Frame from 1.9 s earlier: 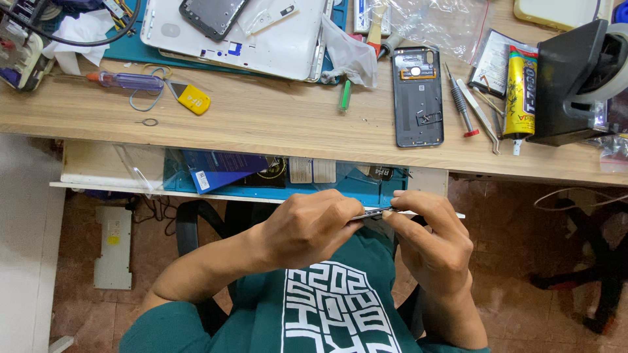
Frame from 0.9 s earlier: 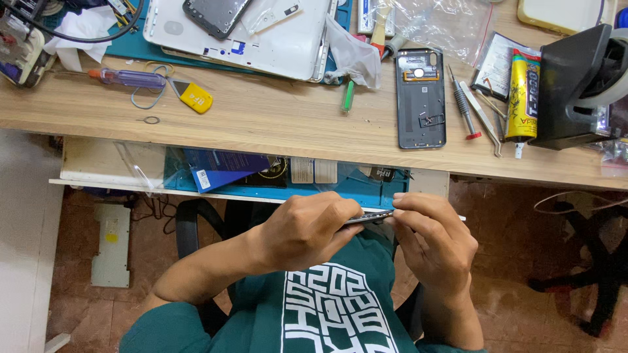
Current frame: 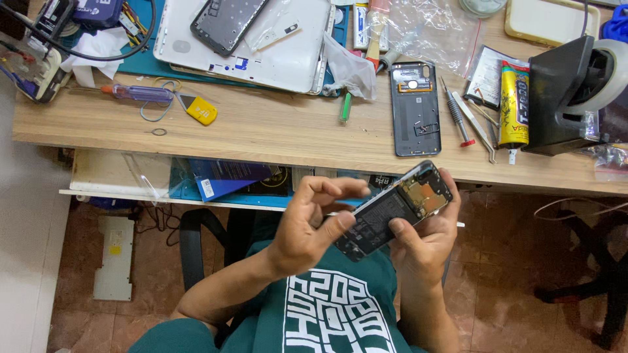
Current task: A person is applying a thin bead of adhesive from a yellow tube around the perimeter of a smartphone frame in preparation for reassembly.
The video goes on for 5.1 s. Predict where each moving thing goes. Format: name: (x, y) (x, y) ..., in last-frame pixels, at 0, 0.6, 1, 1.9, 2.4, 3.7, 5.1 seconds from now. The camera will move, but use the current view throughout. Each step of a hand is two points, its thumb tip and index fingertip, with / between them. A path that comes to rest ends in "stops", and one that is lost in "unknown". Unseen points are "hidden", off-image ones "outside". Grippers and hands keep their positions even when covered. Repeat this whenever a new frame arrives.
opened smartphone with exposed battery: (392, 211) (393, 227) (397, 235) (387, 239) (366, 236) (360, 229) (361, 231)
left hand: (354, 215)/(341, 195) (323, 179)/(329, 194) (326, 183)/(331, 207) (339, 199)/(323, 217) (336, 190)/(349, 212) (345, 201)/(348, 204) (316, 171)/(318, 201)
right hand: (395, 220)/(447, 174) (401, 229)/(416, 164) (408, 239)/(397, 167) (397, 241)/(380, 167) (374, 241)/(403, 176) (364, 236)/(406, 172) (369, 235)/(405, 172)

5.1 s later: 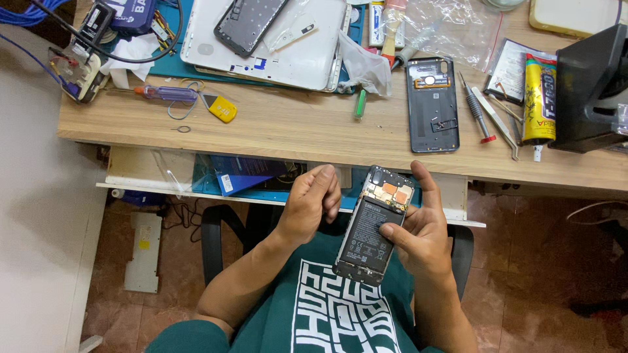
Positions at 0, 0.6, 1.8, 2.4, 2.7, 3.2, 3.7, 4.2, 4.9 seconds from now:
opened smartphone with exposed battery: (374, 226) (365, 219) (369, 214) (369, 216) (367, 215) (361, 206) (357, 196) (349, 194) (351, 199)
left hand: (329, 165)/(330, 194) (374, 214)/(377, 189) (374, 215)/(382, 203) (371, 220)/(379, 212) (372, 206)/(382, 192) (370, 198)/(375, 177) (363, 199)/(371, 166) (350, 209)/(356, 170) (351, 210)/(360, 172)
right hand: (381, 230)/(420, 167) (367, 232)/(420, 171) (383, 209)/(404, 162) (382, 208)/(403, 164) (381, 205)/(404, 158) (392, 209)/(418, 165) (393, 214)/(416, 170) (376, 219)/(399, 171) (373, 224)/(397, 174)

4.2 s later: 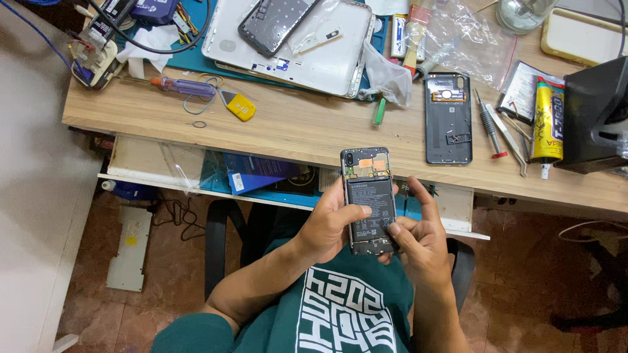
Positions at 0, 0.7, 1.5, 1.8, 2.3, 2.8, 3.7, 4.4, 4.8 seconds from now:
opened smartphone with exposed battery: (369, 201) (370, 206) (377, 213) (372, 206) (385, 205) (385, 205) (374, 196) (359, 193) (356, 190)
left hand: (373, 216)/(380, 178) (373, 217)/(382, 180) (380, 216)/(384, 181) (379, 212)/(377, 173) (324, 187)/(378, 167) (379, 216)/(390, 177) (382, 203)/(388, 181) (366, 202)/(371, 174) (353, 191)/(365, 166)
right hand: (393, 227)/(416, 181) (390, 232)/(414, 183) (404, 214)/(427, 175) (387, 237)/(404, 189) (372, 250)/(391, 201) (367, 241)/(402, 198) (476, 161)/(479, 159) (464, 150)/(466, 148) (405, 206)/(402, 194)

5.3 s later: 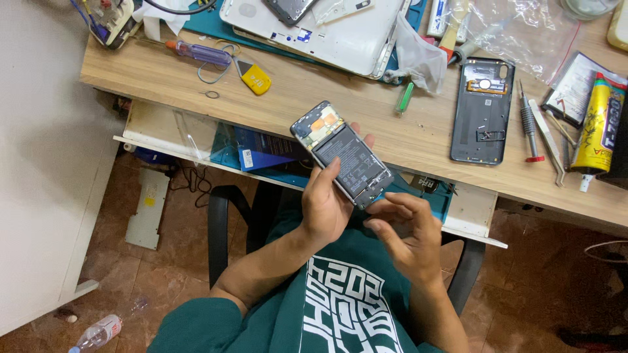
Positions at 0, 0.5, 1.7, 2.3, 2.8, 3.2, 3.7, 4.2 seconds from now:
opened smartphone with exposed battery: (341, 155) (358, 158) (362, 135) stops
silver precision screwdriver with red cap: (528, 121) (528, 121) (521, 156) (523, 147) (451, 186) (459, 191) (447, 204) (440, 210)
left hand: (339, 161)/(343, 129) (359, 174)/(359, 157) (370, 155)/(368, 166) (375, 170)/(380, 184) (405, 160)/(411, 154) (370, 150)/(373, 169) (391, 184)/(396, 170) (387, 182)/(391, 139)
right hand: (375, 220)/(390, 190) (391, 200)/(398, 183) (527, 160)/(527, 149) (528, 157)/(531, 144) (452, 191)/(453, 181) (461, 199)/(463, 190) (450, 215)/(455, 204) (446, 220)/(448, 211)

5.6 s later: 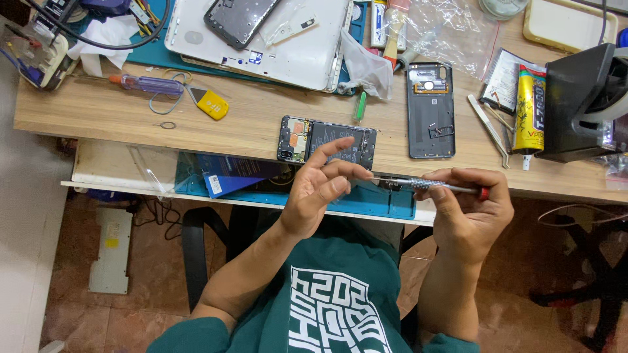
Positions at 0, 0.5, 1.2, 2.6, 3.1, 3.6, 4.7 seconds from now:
silver precision screwdriver with red cap: (434, 185) (416, 158) (397, 153) (382, 150) (384, 147) (387, 148) (470, 169)
left hand: (343, 183)/(350, 139) (362, 186)/(362, 167) (353, 173)/(360, 163) (352, 172)/(357, 164) (350, 167)/(355, 159) (352, 168)/(355, 163) (360, 172)/(360, 158)
right hand: (435, 187)/(458, 174) (408, 158)/(424, 145) (388, 153)/(396, 136) (369, 164)/(403, 149) (381, 162)/(380, 131) (382, 160)/(384, 133) (463, 169)/(472, 163)

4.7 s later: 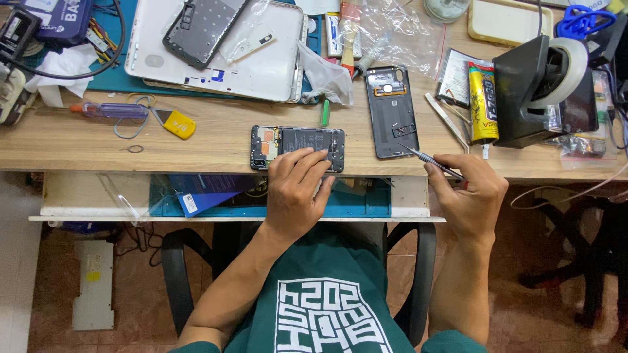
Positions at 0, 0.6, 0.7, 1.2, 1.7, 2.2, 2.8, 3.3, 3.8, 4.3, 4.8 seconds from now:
silver precision screwdriver with red cap: (434, 163) (442, 167) (442, 166) (411, 169) (401, 169) (398, 172) (391, 170) (381, 159) (371, 158) (365, 153) (354, 153)
left hand: (332, 176)/(330, 163) (332, 175)/(330, 165) (332, 174)/(330, 165) (356, 164)/(361, 152) (347, 162)/(351, 157) (345, 164)/(345, 158) (341, 171)/(342, 163) (336, 178)/(333, 152) (334, 171)/(332, 152) stops
right hand: (428, 164)/(435, 157) (436, 164)/(440, 162) (436, 163)/(441, 159) (411, 170)/(416, 162) (397, 169)/(400, 163) (392, 176)/(398, 165) (385, 175)/(393, 164) (377, 162)/(385, 160) (365, 162)/(373, 157) (360, 159)/(369, 153) (347, 156)/(368, 156)

